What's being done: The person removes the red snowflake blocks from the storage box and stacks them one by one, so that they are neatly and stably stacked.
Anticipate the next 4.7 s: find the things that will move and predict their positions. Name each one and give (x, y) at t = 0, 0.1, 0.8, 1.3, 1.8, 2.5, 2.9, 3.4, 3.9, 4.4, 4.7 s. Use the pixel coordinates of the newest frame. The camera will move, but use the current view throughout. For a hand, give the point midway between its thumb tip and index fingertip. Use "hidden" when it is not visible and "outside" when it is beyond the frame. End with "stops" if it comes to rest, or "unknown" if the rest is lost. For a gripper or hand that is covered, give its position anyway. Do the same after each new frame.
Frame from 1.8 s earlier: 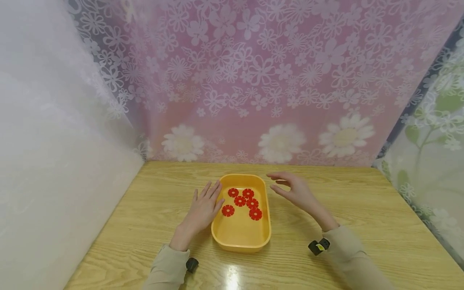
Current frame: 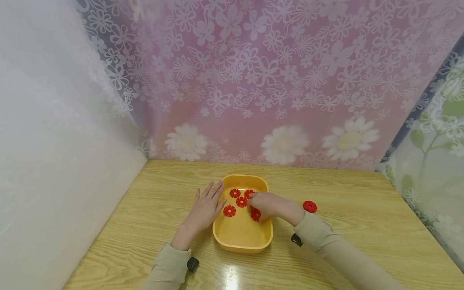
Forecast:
red snowflake block: (256, 214) (256, 214) (253, 207) (252, 201) (262, 199) (288, 193) (300, 193) (308, 196) (311, 202) stops
right hand: (261, 216) (261, 216) (255, 210) (254, 201) (265, 200) (290, 195) (303, 194) (310, 197) (313, 202) (313, 206) (312, 207)

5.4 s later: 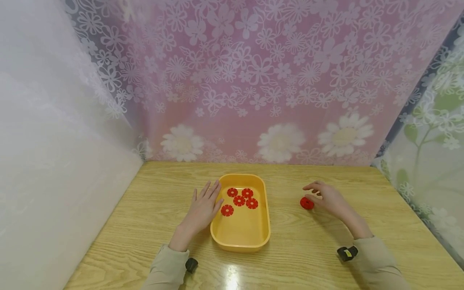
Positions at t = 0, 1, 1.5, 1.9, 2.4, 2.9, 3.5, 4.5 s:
red snowflake block: (227, 210) (227, 210) (227, 210) (227, 210) (227, 210) (228, 212) (233, 203) (258, 192)
right hand: (308, 193) (267, 181) (242, 192) (235, 200) (232, 210) (232, 212) (236, 203) (260, 194)

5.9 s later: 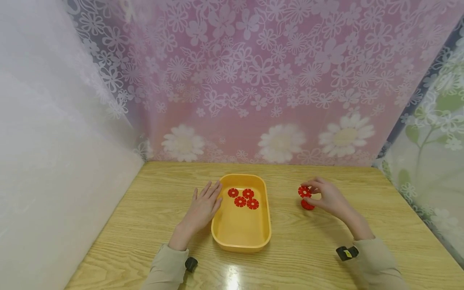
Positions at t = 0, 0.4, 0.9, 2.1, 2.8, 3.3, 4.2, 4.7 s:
red snowflake block: (304, 191) (309, 197) (308, 202) stops
right hand: (307, 192) (311, 198) (311, 203) (310, 196) (295, 182) (269, 180) (243, 196) (242, 202)

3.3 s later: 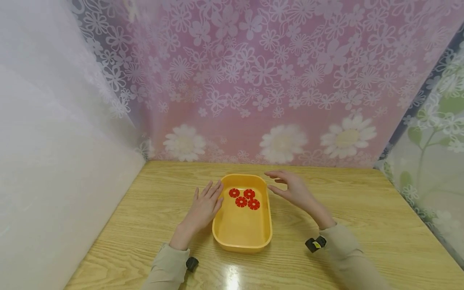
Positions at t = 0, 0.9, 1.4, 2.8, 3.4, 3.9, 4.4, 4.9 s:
red snowflake block: (241, 201) (241, 201) (241, 201) (248, 195) (268, 190) (289, 188) (306, 192) (311, 199)
right hand: (271, 181) (244, 196) (243, 202) (252, 196) (270, 192) (291, 189) (308, 193) (313, 199)

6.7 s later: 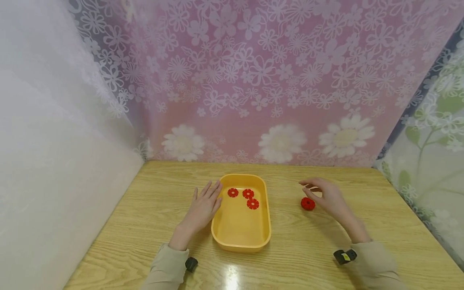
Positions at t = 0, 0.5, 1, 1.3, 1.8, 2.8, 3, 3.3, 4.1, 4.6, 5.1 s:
red snowflake block: (253, 204) (253, 204) (253, 204) (253, 204) (252, 203) (252, 205) (251, 205) (249, 198) (257, 194) (274, 190) (295, 188)
right hand: (305, 186) (278, 181) unknown

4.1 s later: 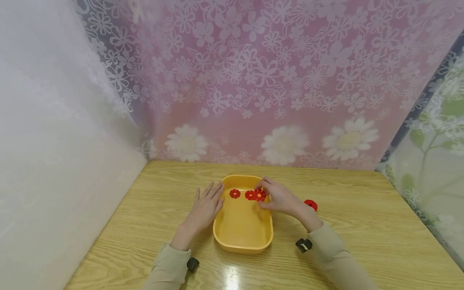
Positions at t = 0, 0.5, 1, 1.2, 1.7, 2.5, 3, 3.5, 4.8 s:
red snowflake block: (260, 195) (276, 191) (297, 190) (305, 191) (313, 198) (311, 204) stops
right hand: (262, 196) (278, 193) (299, 192) (307, 193) (315, 198) (313, 205) (312, 199) (306, 188) (253, 188)

